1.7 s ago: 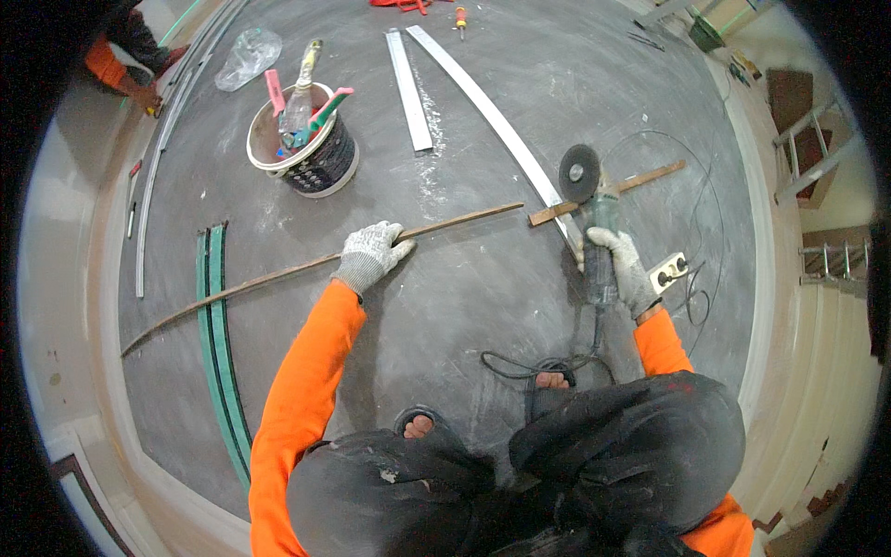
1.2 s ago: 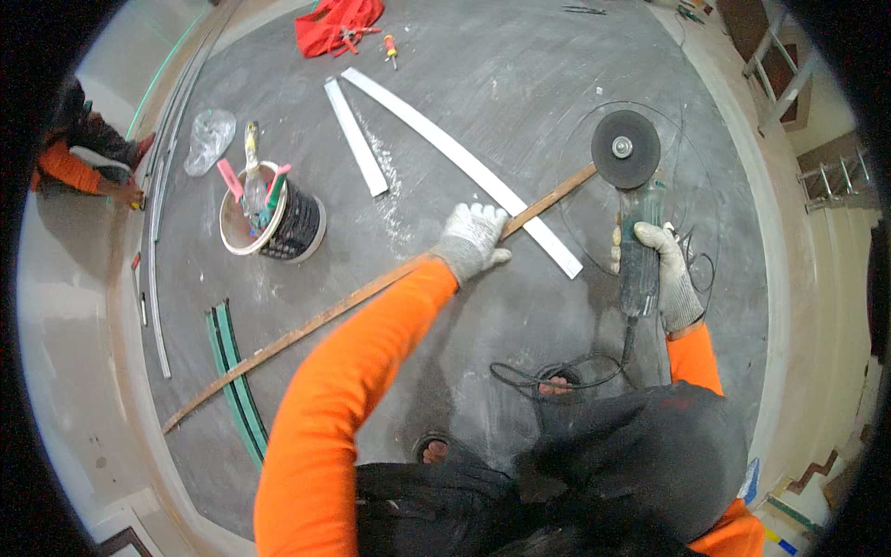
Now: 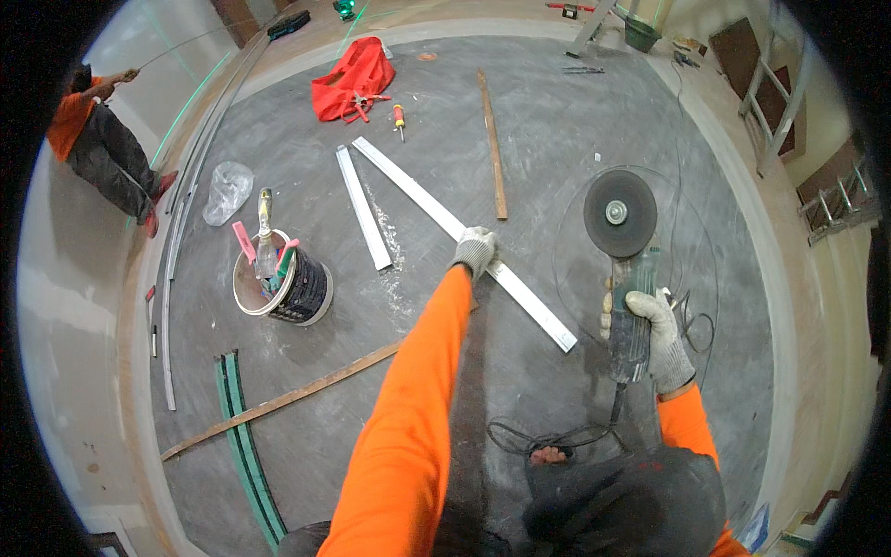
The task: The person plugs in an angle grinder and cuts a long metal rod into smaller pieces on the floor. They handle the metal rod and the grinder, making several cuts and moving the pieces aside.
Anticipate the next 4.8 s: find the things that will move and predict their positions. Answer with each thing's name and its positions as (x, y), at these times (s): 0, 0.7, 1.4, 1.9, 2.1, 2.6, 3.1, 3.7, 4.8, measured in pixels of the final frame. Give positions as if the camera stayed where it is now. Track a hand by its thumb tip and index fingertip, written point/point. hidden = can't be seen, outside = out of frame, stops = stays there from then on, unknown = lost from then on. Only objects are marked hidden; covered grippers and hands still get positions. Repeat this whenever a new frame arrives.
angle grinder: (628, 278) (626, 293) (638, 292) (625, 291) (626, 292) (621, 285) (620, 283) (672, 289) (651, 302)
long rusty metal strip: (334, 377) (336, 381) (256, 478) (262, 497) (251, 492) (230, 501) (230, 506) (257, 441) (321, 372)
left hand: (495, 242)/(491, 241) (364, 380)/(353, 364) (302, 435)/(297, 433) (293, 463)/(301, 458) (274, 461)/(277, 455) (207, 480)/(207, 464) (212, 478)/(214, 462) (402, 323)/(414, 322) (357, 343)/(344, 333)
right hand: (632, 296)/(616, 285) (628, 302)/(613, 295) (647, 286)/(620, 278) (629, 292)/(608, 281) (632, 295)/(608, 283) (626, 293)/(602, 277) (627, 292)/(602, 277) (679, 291)/(653, 276) (658, 318)/(633, 302)

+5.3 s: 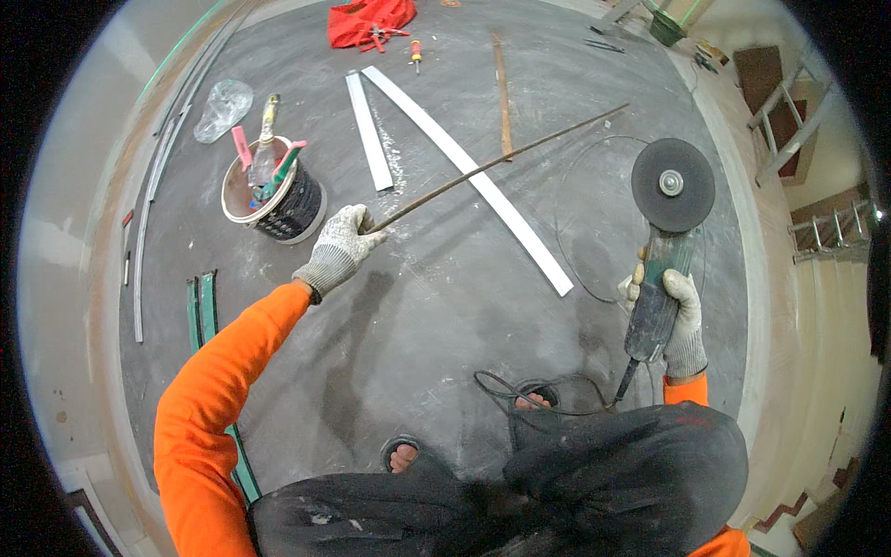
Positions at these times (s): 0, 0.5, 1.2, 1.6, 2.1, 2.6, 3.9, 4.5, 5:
angle grinder: (664, 258) (674, 263) (645, 257) (558, 262) (523, 257) (517, 257) (510, 261) stops
long rusty metal strip: (411, 207) (426, 237) (464, 255) (450, 253) (417, 273) (413, 280) (423, 275) stops
left hand: (381, 236)/(362, 233) (409, 256)/(404, 237) (440, 273)/(439, 277) (430, 269)/(426, 272) (400, 298)/(386, 282) (411, 291)/(396, 278) (415, 284)/(397, 277) stops
right hand: (665, 275)/(645, 251) (683, 270)/(658, 248) (648, 271)/(628, 254) (555, 284)/(550, 281) (518, 281)/(519, 277) (515, 279)/(518, 277) (507, 276)/(511, 277) stops

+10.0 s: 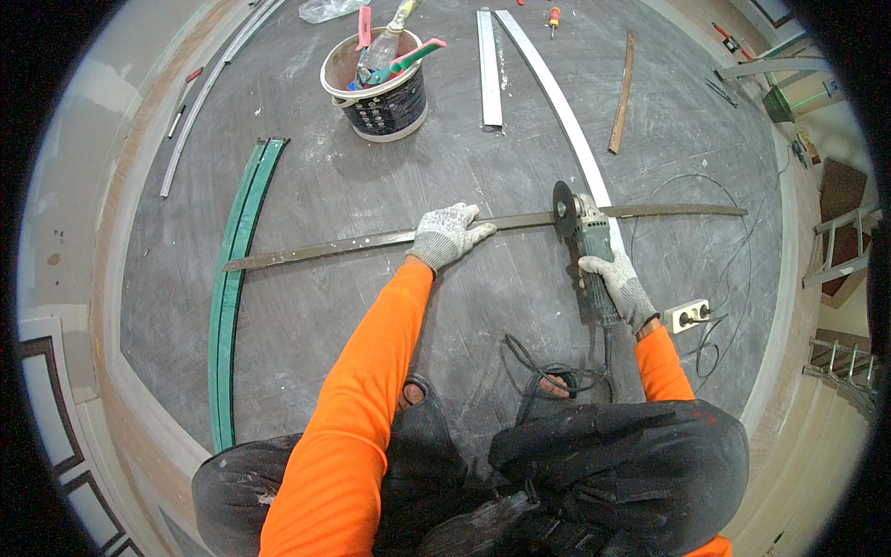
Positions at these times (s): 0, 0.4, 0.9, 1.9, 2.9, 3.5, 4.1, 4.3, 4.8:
angle grinder: (593, 242) (593, 240) (592, 239) (592, 239) (592, 242) (592, 240) (592, 241) (594, 239) (633, 240)
long rusty metal strip: (490, 224) (490, 224) (489, 223) (489, 224) hidden (488, 222) (409, 237) (410, 236) (400, 219)
right hand: (583, 262)/(586, 257) (583, 260)/(586, 258) (582, 259)/(585, 254) (581, 256)/(584, 255) (582, 261)/(585, 255) (582, 260)/(586, 251) (582, 261)/(585, 253) (583, 259)/(586, 254) (627, 254)/(619, 256)

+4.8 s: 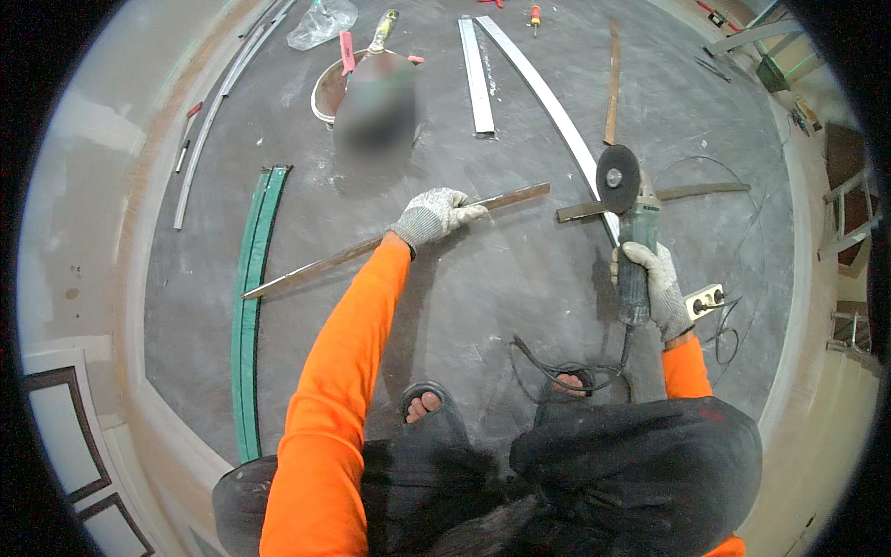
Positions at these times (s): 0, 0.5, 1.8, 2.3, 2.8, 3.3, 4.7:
angle grinder: (633, 230) (650, 237) (648, 245) (643, 245) (636, 236) (633, 248) (590, 287)
long rusty metal strip: (404, 233) (337, 218) (298, 267) (292, 259) (294, 251) stops
left hand: (484, 207)/(459, 220) (426, 246)/(402, 239) (297, 268)/(295, 252) (294, 268)/(284, 253) (294, 271)/(283, 265) (290, 272)/(283, 266) (307, 281)/(301, 275)
right hand: (628, 245)/(622, 248) (649, 249)/(636, 252) (647, 262)/(636, 250) (643, 263)/(636, 250) (626, 265)/(650, 217) (632, 258)/(643, 237) (604, 300)/(578, 291)

